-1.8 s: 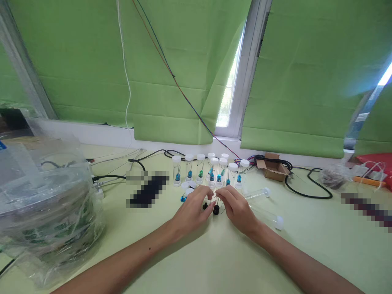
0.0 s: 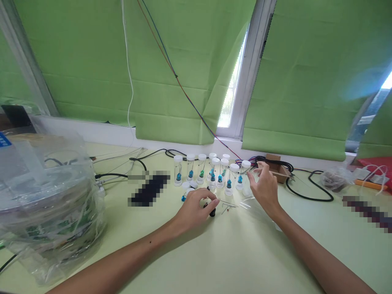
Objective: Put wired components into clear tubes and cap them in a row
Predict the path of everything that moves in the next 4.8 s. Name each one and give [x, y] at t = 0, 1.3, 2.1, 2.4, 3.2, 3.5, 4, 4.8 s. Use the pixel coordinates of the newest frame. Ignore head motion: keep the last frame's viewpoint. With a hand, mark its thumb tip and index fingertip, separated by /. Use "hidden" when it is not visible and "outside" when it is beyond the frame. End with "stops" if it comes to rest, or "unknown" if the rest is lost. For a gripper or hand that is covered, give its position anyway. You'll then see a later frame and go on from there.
clear plastic tube: [267, 172] [232, 194] [232, 193] [232, 193] [228, 199] stops
black wired component: [213, 212] [214, 215] [211, 214] [210, 214] [211, 194] [215, 197] [223, 200] [227, 203]
left hand: [218, 199]/[217, 205] [220, 198]/[218, 209] [221, 198]/[219, 208] [219, 199]/[216, 209] [198, 178]/[198, 190] [202, 180]/[203, 190] [212, 185]/[210, 195] [216, 191]/[213, 198]
right hand: [248, 171]/[257, 163] [227, 196]/[228, 184] [227, 193]/[231, 180] [227, 194]/[229, 181] [220, 205]/[220, 185] [219, 206]/[218, 187] stops

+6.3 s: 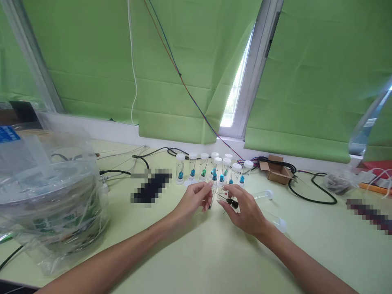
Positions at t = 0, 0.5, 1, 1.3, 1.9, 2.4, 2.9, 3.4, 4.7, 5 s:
clear plastic tube: [230, 201] [229, 204] [229, 204] [228, 205] [228, 206] [228, 207] [230, 202] [256, 179] [223, 209] [225, 207]
black wired component: [233, 203] [234, 208] [233, 207] [231, 207] hidden hidden [236, 206] [253, 187] [222, 215] [224, 212]
left hand: [212, 182]/[211, 198] [219, 192]/[215, 207] [220, 195]/[214, 206] [221, 197]/[213, 207] [221, 198]/[213, 209] [222, 200]/[212, 210] [218, 188]/[213, 206] [217, 191]/[213, 210] [226, 206]/[226, 211] [204, 188]/[204, 188]
right hand: [223, 202]/[223, 188] [221, 205]/[220, 192] [220, 205]/[220, 191] [219, 208]/[217, 195] [219, 209]/[216, 198] [218, 210]/[215, 199] [223, 202]/[222, 189] [255, 172]/[261, 162] [228, 200]/[227, 187] [228, 199]/[227, 187]

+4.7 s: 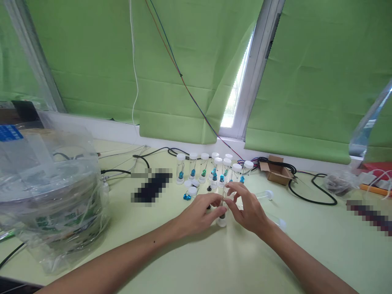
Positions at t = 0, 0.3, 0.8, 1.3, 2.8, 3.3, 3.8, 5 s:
white tube cap: [192, 191] [195, 189] [199, 186] [202, 183] [208, 192] [208, 194] [208, 196] hidden
left hand: [225, 206]/[226, 211] [204, 188]/[205, 187] [193, 192]/[195, 190] [206, 182]/[208, 180] [216, 190]/[214, 194] [215, 191]/[214, 196] [213, 192]/[212, 200] [210, 195]/[211, 202]
right hand: [228, 200]/[227, 186] [228, 199]/[227, 186] [224, 202]/[227, 182] [220, 202]/[222, 180] [216, 208]/[212, 195] [216, 209]/[212, 194] [215, 210]/[212, 200] [215, 211]/[212, 202]

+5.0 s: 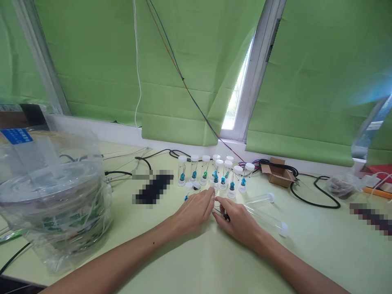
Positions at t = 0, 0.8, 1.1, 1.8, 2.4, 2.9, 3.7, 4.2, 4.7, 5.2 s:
white tube cap: hidden [208, 199] [208, 199] [208, 200] [208, 200] [208, 200] [210, 193] [213, 192] stops
left hand: [212, 197]/[213, 204] [218, 197]/[213, 205] [217, 196]/[211, 205] [216, 197]/[211, 205] [216, 197]/[211, 205] [216, 196]/[212, 205] [221, 198]/[219, 193] [222, 196]/[222, 188] [221, 196]/[222, 187] [219, 193]/[219, 184]

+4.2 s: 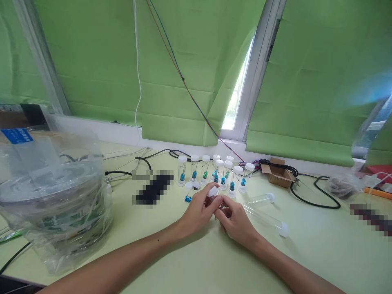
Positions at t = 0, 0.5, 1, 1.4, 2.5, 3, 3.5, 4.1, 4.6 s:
clear plastic tube: [220, 212] [220, 211] [218, 208] [217, 207] [218, 194] [218, 193] [215, 203] [217, 200] [214, 199]
black wired component: hidden hidden hidden [216, 210] [215, 197] [215, 198] hidden hidden hidden
white tube cap: [213, 192] [213, 192] [213, 189] [215, 186] [220, 179] [221, 179] [233, 199] hidden hidden
left hand: [222, 196]/[222, 188] [221, 196]/[222, 187] [219, 193]/[219, 184] [220, 195]/[217, 178] [216, 201]/[216, 178] [220, 204]/[217, 184] [218, 208]/[220, 207] [216, 204]/[215, 206] [211, 202]/[210, 206]
right hand: [215, 207]/[214, 209] [214, 208]/[213, 208] [214, 211]/[214, 211] [214, 210]/[213, 204] [221, 207]/[218, 193] [230, 192]/[227, 183] [229, 199]/[226, 192] [232, 191]/[237, 204] [232, 194]/[229, 199]

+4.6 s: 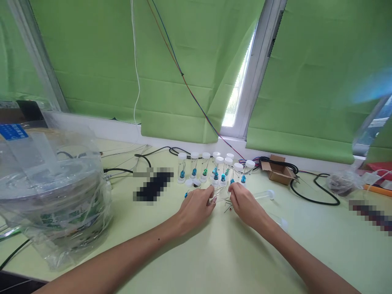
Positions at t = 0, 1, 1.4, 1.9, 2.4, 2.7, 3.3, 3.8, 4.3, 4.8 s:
clear plastic tube: [214, 196] [215, 196] [215, 195] [215, 194] [216, 193] [215, 193] [215, 201] [213, 206] stops
thin metal pin: [228, 201] [227, 200] [231, 184] [224, 191] [222, 191] [222, 189] hidden hidden hidden hidden
left hand: [211, 199]/[210, 203] [210, 201]/[208, 204] [209, 202]/[207, 204] [212, 200]/[209, 203] [212, 199]/[209, 202] [211, 200]/[209, 202] [212, 205]/[211, 208] [211, 207]/[213, 212] [211, 205]/[213, 210] [211, 205]/[213, 208]
right hand: [232, 191]/[229, 196] [230, 200]/[229, 204] [230, 183]/[231, 188] [227, 188]/[227, 192] [228, 188]/[227, 191] [228, 187]/[227, 191] [227, 193]/[221, 189] [221, 199]/[215, 195] [221, 196]/[214, 195] [221, 194]/[213, 193]

